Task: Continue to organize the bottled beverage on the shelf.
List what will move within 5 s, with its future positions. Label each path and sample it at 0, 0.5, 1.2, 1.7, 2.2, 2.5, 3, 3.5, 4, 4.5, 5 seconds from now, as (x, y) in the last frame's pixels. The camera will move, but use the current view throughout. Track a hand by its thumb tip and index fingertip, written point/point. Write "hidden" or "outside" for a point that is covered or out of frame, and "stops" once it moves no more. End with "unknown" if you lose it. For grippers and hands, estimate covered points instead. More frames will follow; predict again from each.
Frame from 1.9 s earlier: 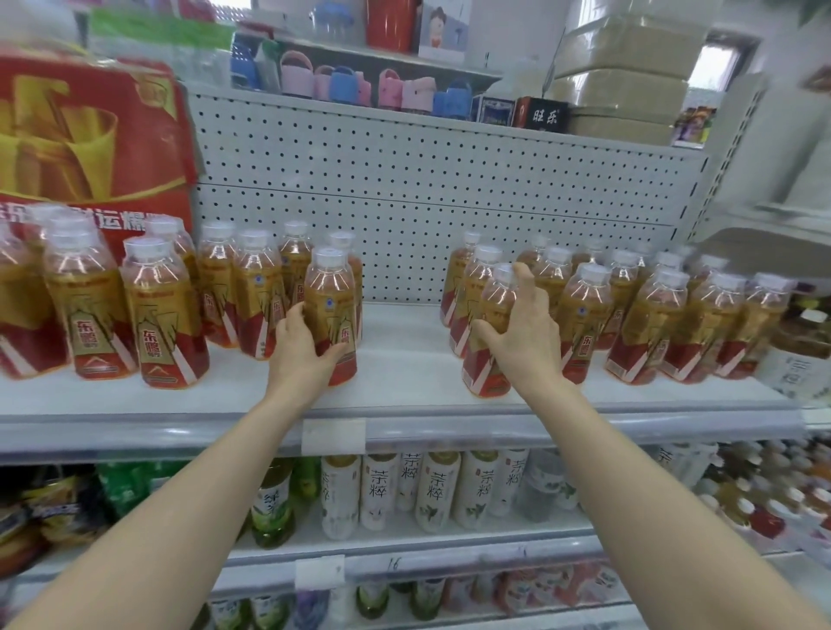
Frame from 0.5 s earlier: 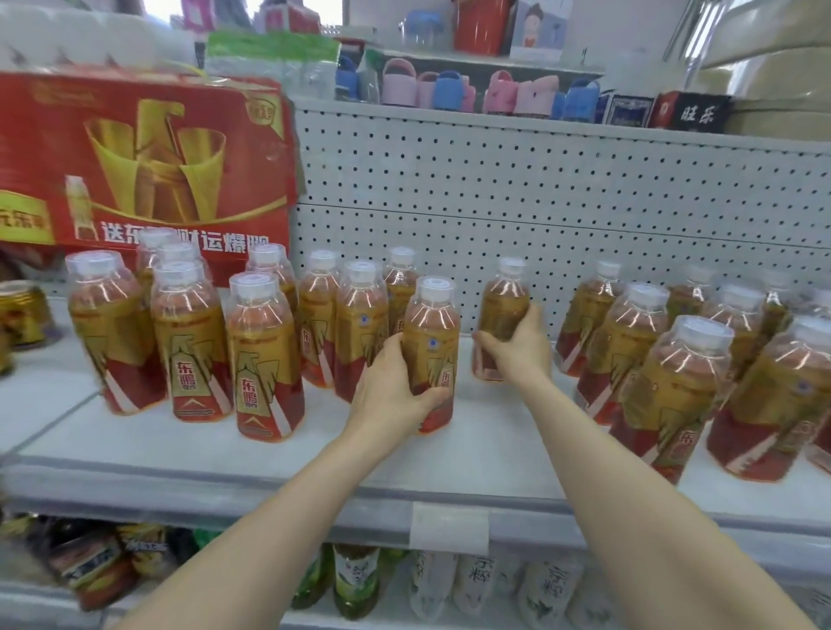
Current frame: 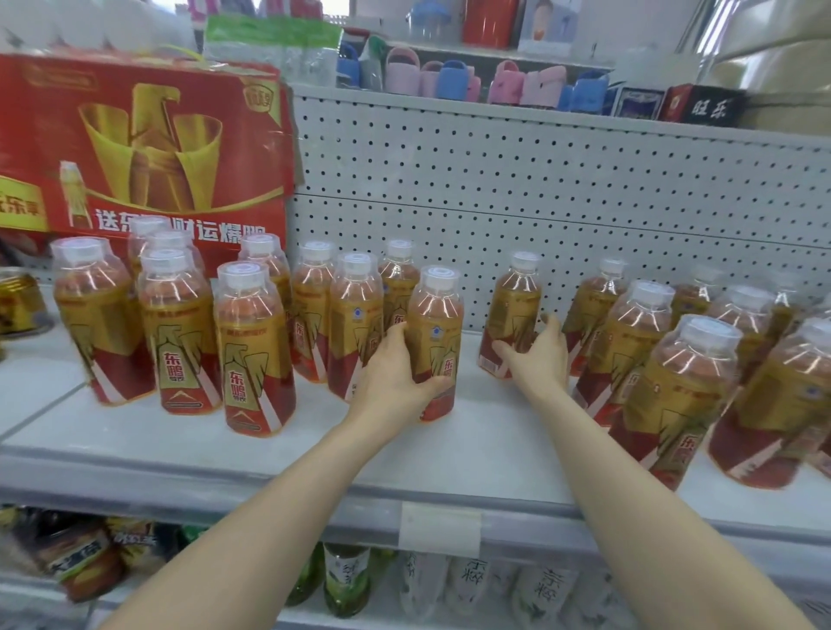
gold and red drink bottle: (512, 314) (506, 310) (493, 297) stops
gold and red drink bottle: (434, 343) (434, 343) (435, 343) (436, 344) (511, 344) (506, 339) (508, 339) (498, 328) stops
gold and red drink bottle: (355, 325) (355, 325) (355, 325) (359, 318) (378, 322) (401, 341) (405, 346) (393, 349) (484, 380) (520, 392) (528, 393)
gold and red drink bottle: (255, 349) (255, 349) (255, 349) (255, 349) (255, 349) (255, 349) (255, 349) (260, 328) (304, 346) (358, 350) (333, 354)
left hand: (453, 377)/(417, 330) (454, 375)/(419, 329) (451, 380)/(419, 326) (382, 364)/(323, 305) (392, 349)/(346, 312) (415, 364)/(377, 321) (415, 369)/(381, 320) (271, 380)/(210, 314) (312, 389)/(266, 335) (364, 395)/(320, 334) (344, 396)/(301, 338)
right hand: (497, 342)/(545, 315) (479, 320)/(534, 294) (497, 306)/(544, 270) (415, 352)/(467, 296) (491, 337)/(555, 285) (489, 328)/(545, 276) (493, 328)/(551, 283) (367, 343)/(432, 283) (453, 367)/(530, 324) (509, 361)/(584, 298) (514, 362)/(594, 304)

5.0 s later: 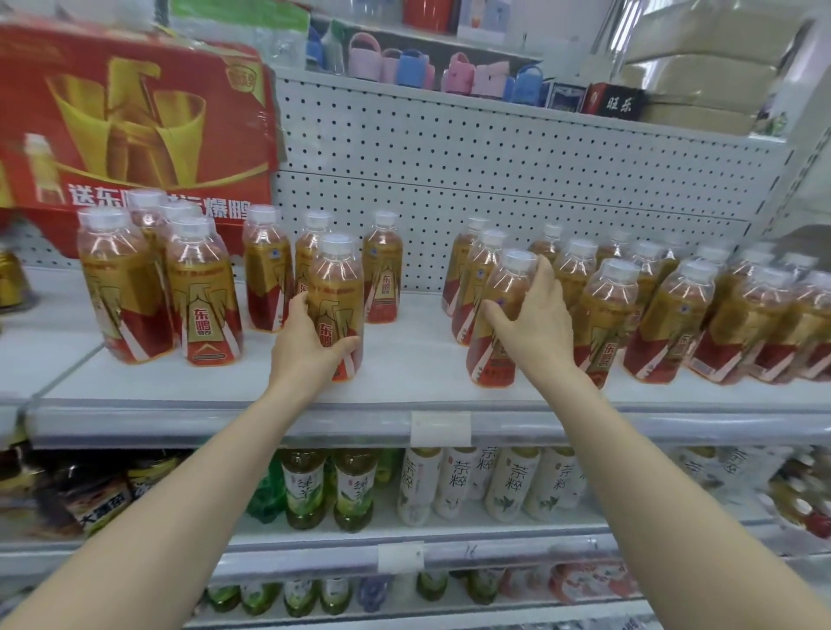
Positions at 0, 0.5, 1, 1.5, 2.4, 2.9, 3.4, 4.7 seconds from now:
gold and red drink bottle: (382, 268) (382, 268) (392, 263) (383, 256) (389, 251) stops
gold and red drink bottle: (336, 308) (318, 301) (317, 299) (317, 297) (397, 289) (400, 282) (396, 284) (350, 282)
gold and red drink bottle: (310, 251) (310, 251) (310, 251) (310, 251) (318, 258) (331, 277) (329, 294) (419, 316)
left hand: (358, 335)/(315, 292) (332, 326)/(294, 277) (329, 323)/(296, 274) (329, 324)/(299, 279) (340, 288)/(298, 243) (352, 301)/(313, 272) (357, 315)/(310, 280) (441, 354)/(395, 306)
right hand: (490, 298)/(545, 252) (379, 281)/(412, 239) (376, 266)/(413, 250) (374, 243)/(393, 229) (375, 264)/(420, 240) (390, 260)/(429, 224) (384, 262)/(413, 220) (491, 299)/(524, 250)

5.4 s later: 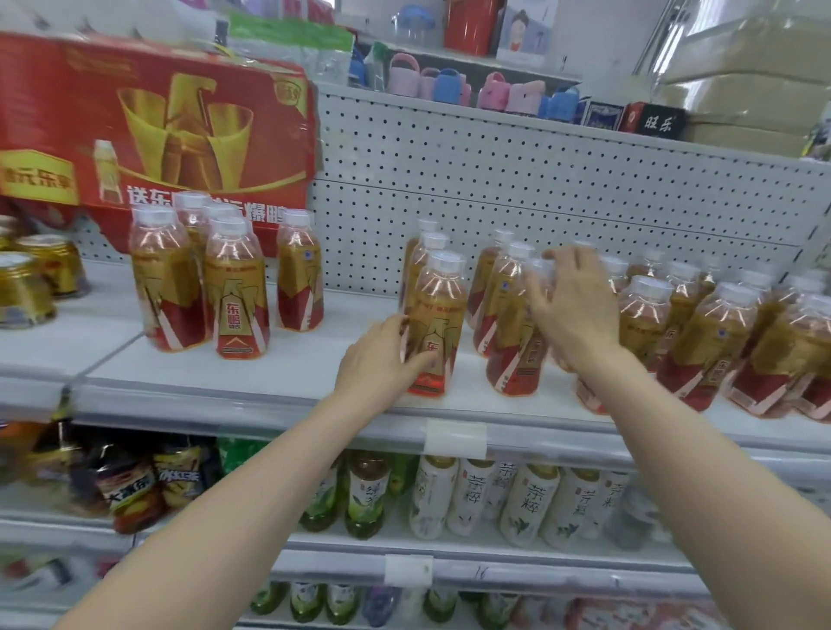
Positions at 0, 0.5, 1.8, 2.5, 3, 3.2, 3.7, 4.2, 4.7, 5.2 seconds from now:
gold and red drink bottle: (435, 323) (426, 316) (426, 316) (426, 316) (426, 316) (426, 316) (426, 316) (426, 316) (419, 323) (414, 323)
gold and red drink bottle: (299, 270) (299, 270) (346, 263) (333, 236) stops
gold and red drink bottle: (236, 288) (236, 288) (241, 284) (229, 283) (307, 284) (324, 280) (323, 284) (311, 254) stops
gold and red drink bottle: (168, 279) (168, 279) (168, 279) (169, 270) (186, 286) (208, 293) (209, 293) (228, 303) (322, 318) (314, 315)
left hand: (440, 349)/(410, 315) (250, 282)/(209, 210) (257, 297)/(222, 241) (180, 279)/(115, 222) (192, 298)/(161, 270) (209, 304)/(180, 266) (211, 310)/(185, 266) (231, 324)/(204, 278) (332, 342)/(299, 294) (328, 349)/(290, 307)
right hand: (528, 269)/(547, 255) (349, 220)/(361, 200) (330, 277)/(368, 256) (213, 260)/(269, 237) (285, 281)/(331, 259) (304, 277)/(345, 256) (307, 283)/(344, 261) (333, 251)/(349, 202) (414, 297)/(446, 249) (414, 297)/(445, 247)

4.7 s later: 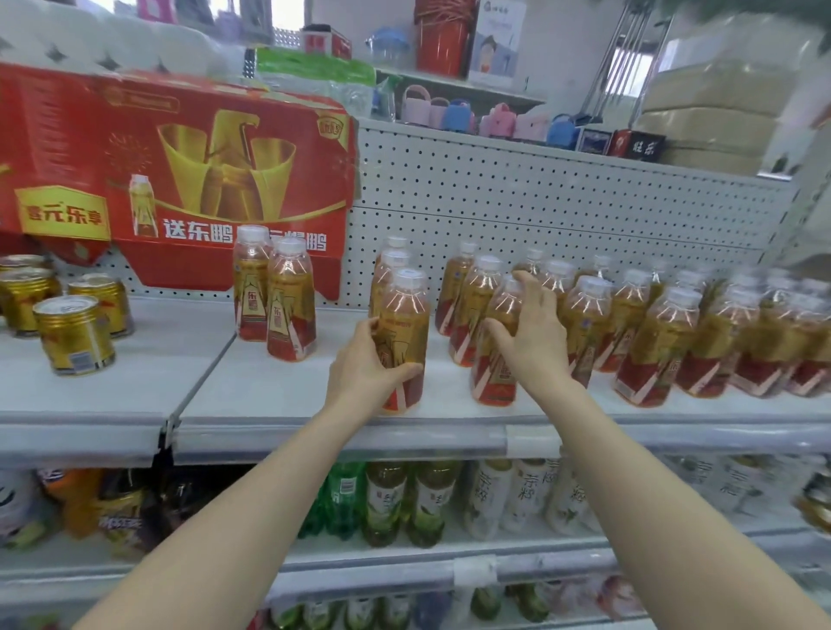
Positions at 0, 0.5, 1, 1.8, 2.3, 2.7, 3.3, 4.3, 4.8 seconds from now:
gold and red drink bottle: (501, 340) (502, 341) (502, 341) (462, 326) hidden hidden hidden hidden hidden
gold and red drink bottle: (291, 299) (291, 299) (291, 299) (291, 299) (240, 296) (244, 322) (227, 321) (270, 329) (274, 331)
gold and red drink bottle: (252, 283) (252, 283) (252, 283) (252, 283) (253, 282) (273, 298) (286, 301) (280, 268) (280, 268)
left hand: (426, 363)/(381, 320) (417, 370)/(373, 333) (412, 375)/(371, 332) (247, 297)/(219, 261) (253, 300)/(247, 272) (275, 316)/(270, 285) (287, 324)/(278, 285) (304, 357)/(290, 295) (299, 354)/(285, 294)
right hand: (491, 317)/(517, 273) (493, 317)/(517, 271) (491, 314)/(515, 273) (277, 245)/(304, 216) (277, 280)/(308, 240) (285, 304)/(316, 253) (269, 302)/(295, 250) (365, 302)/(400, 263) (362, 305)/(397, 264)

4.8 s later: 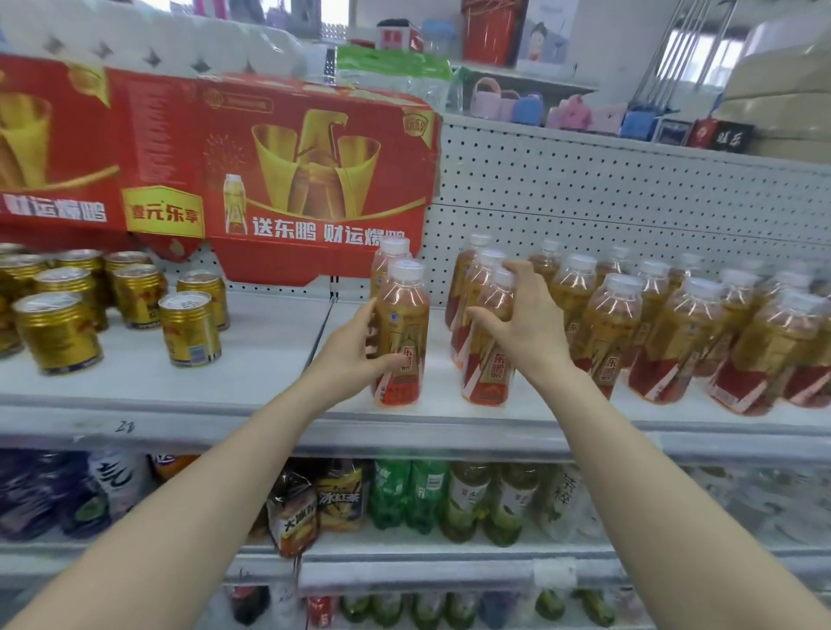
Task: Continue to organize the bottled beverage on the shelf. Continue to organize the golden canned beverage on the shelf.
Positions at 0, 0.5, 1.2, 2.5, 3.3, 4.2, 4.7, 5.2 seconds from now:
gold and red drink bottle: (492, 338) (493, 339) (490, 340) (407, 320) stops
gold and red drink bottle: (401, 333) (396, 332) (397, 333) (401, 287) stops
golden drink can: (190, 327) (190, 327) (190, 327) (203, 335) (244, 357) stops
golden drink can: (57, 331) (57, 331) (57, 331) (58, 333) (138, 356) (145, 358) stops
golden drink can: (205, 296) (205, 296) (205, 296) (205, 296) (205, 296) (205, 296) (205, 296) (239, 309)
golden drink can: (140, 295) (140, 295) (140, 295) (140, 295) (140, 295) (140, 295) (138, 296) (156, 302)
left hand: (410, 354)/(391, 294) (409, 359)/(395, 296) (402, 364)/(388, 311) (71, 322)/(55, 283) (148, 338)/(143, 313) (151, 335)/(168, 301) (121, 272)/(134, 258) (151, 278)/(145, 274)
right hand: (470, 306)/(504, 265) (474, 301)/(506, 262) (475, 303)/(500, 266) (167, 319)/(191, 301) (205, 335)/(223, 316) (207, 335)/(217, 317) (182, 270)/(201, 254) (213, 294)/(224, 275)

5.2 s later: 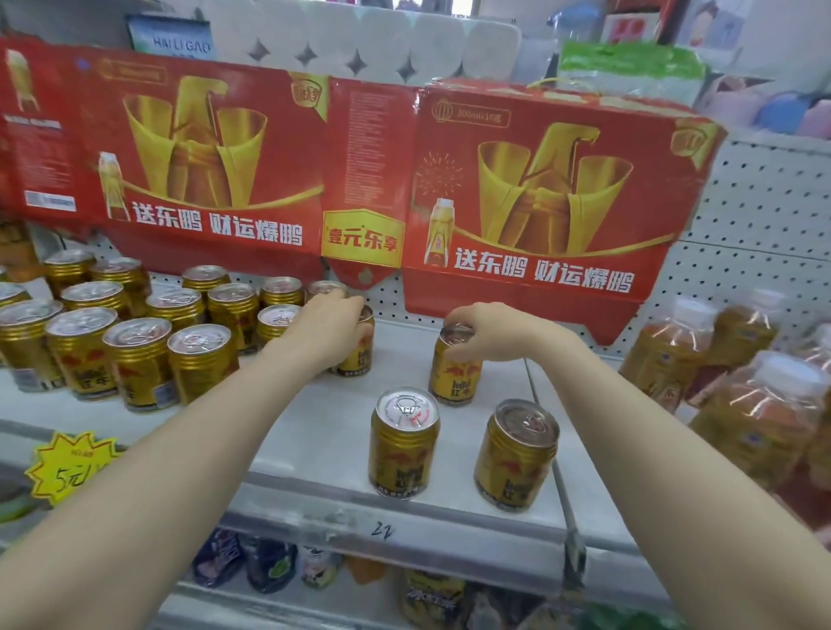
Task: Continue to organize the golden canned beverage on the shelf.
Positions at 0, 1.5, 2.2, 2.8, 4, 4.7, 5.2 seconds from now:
golden drink can: (456, 364) (493, 379) stops
golden drink can: (353, 342) (411, 369) stops
golden drink can: (278, 325) (285, 349) (307, 340) (425, 327) stops
golden drink can: (327, 291) (327, 291) (387, 320) (494, 336) (487, 335) (464, 339) (464, 339)
left hand: (368, 323)/(356, 314) (317, 322)/(301, 298) (330, 325)/(318, 301) (436, 323)/(432, 291) (444, 313)/(427, 302) (373, 300)/(371, 271) (151, 346)/(166, 318)
right hand: (444, 351)/(442, 322) (394, 290)/(390, 262) (385, 312)/(382, 290) (492, 325)/(496, 309) (487, 315)/(490, 302) (450, 293)/(465, 269) (188, 355)/(218, 314)

